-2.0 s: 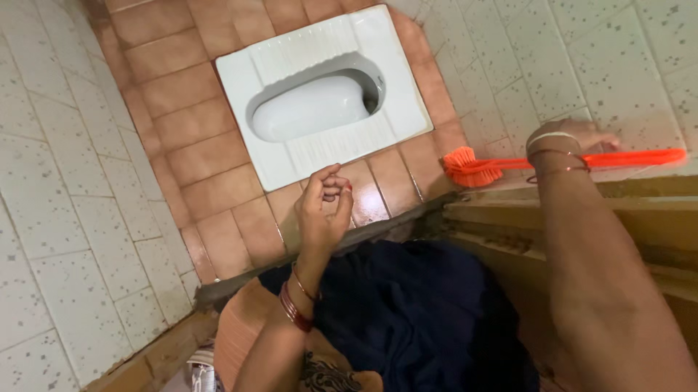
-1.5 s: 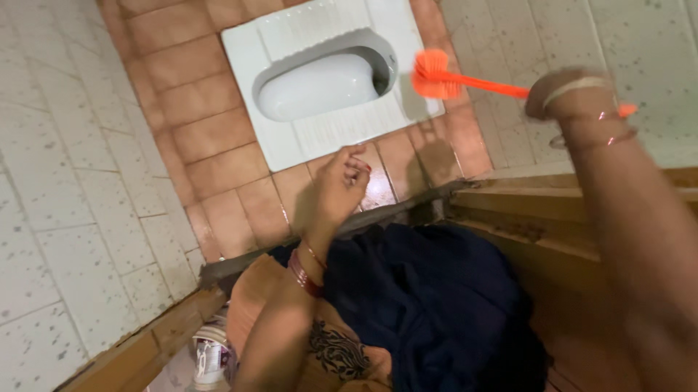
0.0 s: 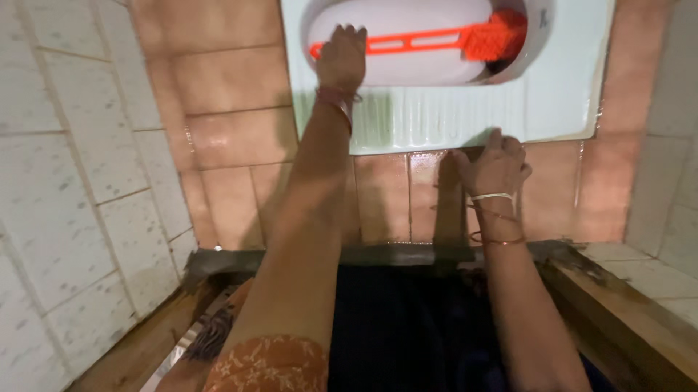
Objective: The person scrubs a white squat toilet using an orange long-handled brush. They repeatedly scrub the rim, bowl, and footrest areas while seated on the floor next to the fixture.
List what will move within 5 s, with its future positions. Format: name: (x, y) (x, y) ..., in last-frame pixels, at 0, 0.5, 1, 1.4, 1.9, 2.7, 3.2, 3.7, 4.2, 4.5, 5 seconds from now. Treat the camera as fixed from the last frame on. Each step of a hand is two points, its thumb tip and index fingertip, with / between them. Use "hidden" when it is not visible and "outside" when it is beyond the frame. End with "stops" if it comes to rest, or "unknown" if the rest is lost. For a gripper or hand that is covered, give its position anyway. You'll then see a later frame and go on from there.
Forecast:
orange long-handled toilet brush: (423, 41) (421, 58) (448, 117) (399, 176) (418, 177) (433, 226) (402, 207) (368, 120) (562, 58) (601, 134) (436, 224)
left hand: (353, 53)/(357, 36) (359, 64)/(357, 64) (409, 155)/(401, 168) (396, 230)/(405, 239) (406, 238)/(411, 241) (468, 318)/(461, 304) (431, 286)/(419, 278) (416, 243)/(401, 205) (417, 241)/(406, 225) (423, 250)/(412, 235) (420, 255)/(408, 248)
right hand: (454, 156)/(495, 132) (437, 147)/(481, 129) (411, 156)/(404, 175) (406, 269)/(413, 240) (412, 246)/(414, 248) (464, 309)/(473, 268) (423, 296)/(438, 284) (396, 184)/(416, 190) (557, 141)/(574, 115) (601, 214)/(612, 210) (491, 324)/(499, 291)

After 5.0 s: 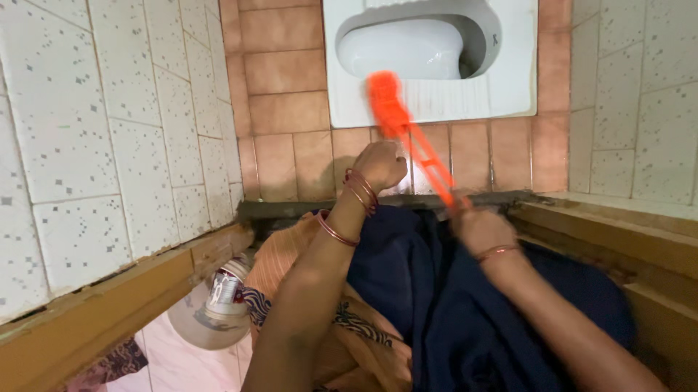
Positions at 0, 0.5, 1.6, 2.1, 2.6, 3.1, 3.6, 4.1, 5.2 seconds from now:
orange long-handled toilet brush: (414, 146) (433, 150) (394, 124) (433, 152) (477, 137) (488, 146) (515, 140) (524, 134) (313, 67)
left hand: (403, 159)/(393, 161) (411, 163)/(403, 164) (426, 182)/(419, 181) (446, 185)/(445, 179) (470, 198)/(479, 189) (477, 206)/(474, 186) (461, 200)/(457, 192) (483, 190)/(485, 183) (336, 105)/(315, 99)
right hand: (458, 215)/(463, 195) (460, 219)/(469, 211) (434, 204)/(435, 190) (465, 203)/(467, 194) (476, 199)/(484, 187) (482, 204)/(489, 195) (490, 206)/(509, 192) (495, 220)/(496, 202) (373, 206)/(383, 170)

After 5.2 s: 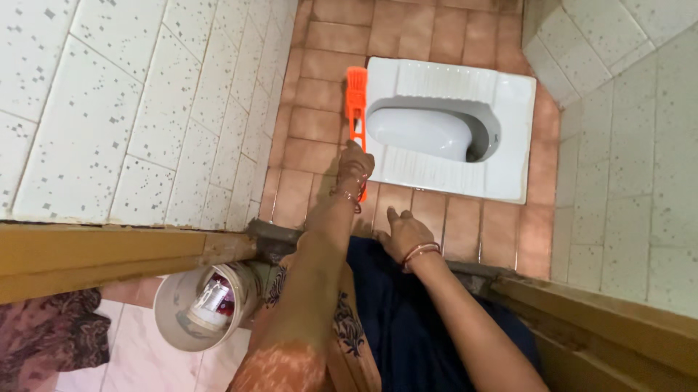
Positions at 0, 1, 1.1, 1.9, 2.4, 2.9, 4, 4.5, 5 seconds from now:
orange long-handled toilet brush: (358, 126) (533, 149) (532, 164) (351, 195) (322, 203) (335, 199) (431, 215) (438, 208) (433, 189)
left hand: (367, 158)/(352, 149) (519, 188)/(519, 161) (511, 200)/(511, 175) (335, 220)/(329, 227) (319, 222)/(320, 230) (342, 206)/(335, 219) (446, 246)/(432, 247) (447, 256)/(445, 251) (444, 245)/(435, 242)
right hand: (376, 235)/(391, 211) (447, 268)/(453, 265) (439, 275)/(445, 270) (438, 285)/(446, 272) (441, 279)/(448, 268) (435, 271)/(442, 256) (428, 271)/(441, 256) (442, 267)/(445, 265) (424, 262)/(427, 266)

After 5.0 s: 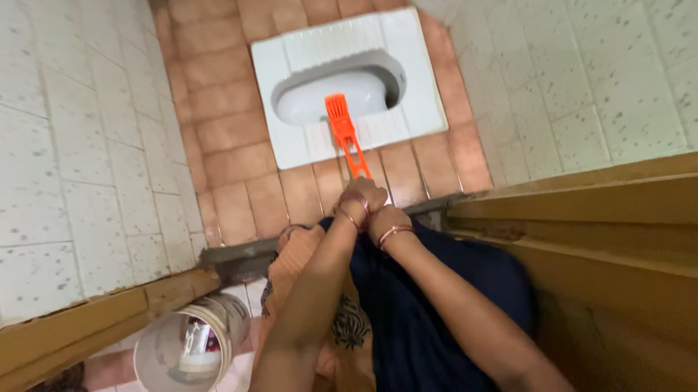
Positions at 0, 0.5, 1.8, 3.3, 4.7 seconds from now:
orange long-handled toilet brush: (352, 152) (358, 165) (401, 149) (475, 138) (377, 152)
left hand: (383, 199)/(376, 200) (381, 207)/(372, 203) (422, 182)/(406, 161) (461, 175)/(467, 180) (394, 196)/(389, 206)
right hand: (370, 223)/(376, 225) (367, 240)/(375, 229) (404, 212)/(407, 209) (466, 187)/(475, 185) (390, 211)/(394, 213)

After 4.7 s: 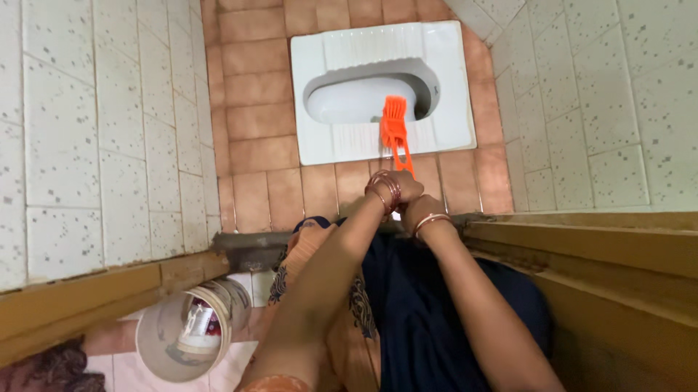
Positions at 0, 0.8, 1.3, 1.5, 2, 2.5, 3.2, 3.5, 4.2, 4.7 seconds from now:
orange long-handled toilet brush: (400, 152) (373, 168) (366, 164) (367, 168) (363, 158) (310, 126) (289, 143) (269, 137) (317, 81) (389, 75)
left hand: (412, 199)/(405, 208) (391, 207)/(383, 210) (394, 209)/(387, 216) (396, 204)/(386, 214) (384, 186)/(384, 191) (315, 139)/(320, 148) (294, 176)/(297, 183) (283, 170)/(287, 175) (324, 114)/(329, 119) (389, 116)/(393, 126)
right hand: (406, 214)/(409, 216) (392, 226)/(395, 223) (392, 229)/(401, 225) (389, 222)/(393, 220) (375, 220)/(386, 208) (375, 223)/(382, 204) (371, 228)/(378, 209) (370, 231)/(376, 211) (376, 237)/(378, 215) (381, 235)/(389, 217)

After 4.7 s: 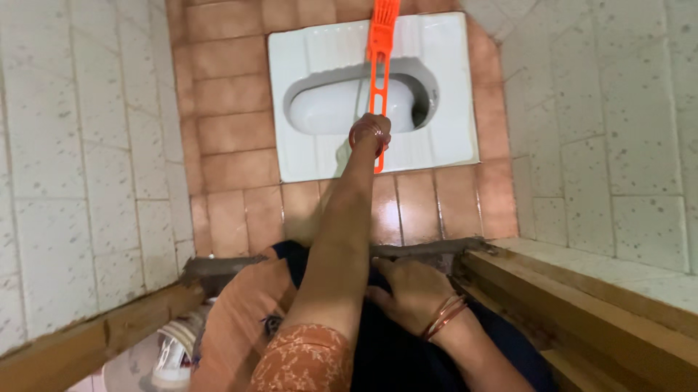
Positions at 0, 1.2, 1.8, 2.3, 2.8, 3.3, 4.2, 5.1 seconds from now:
orange long-handled toilet brush: (380, 78) (447, 133) (412, 194) (411, 176) (340, 169) (345, 197) (340, 171) (351, 189)
left hand: (380, 125)/(386, 135) (420, 176)/(412, 172) (391, 237)/(384, 240) (404, 215)/(405, 223) (364, 228)/(358, 226) (365, 201)/(353, 190) (355, 221)/(355, 213) (352, 244)/(350, 242)
right hand: (365, 289)/(376, 261) (374, 282)/(386, 271) (378, 263)/(391, 253) (384, 241)/(409, 215) (345, 249)/(361, 249) (352, 285)/(365, 252) (350, 253)/(363, 240) (373, 253)/(382, 239)

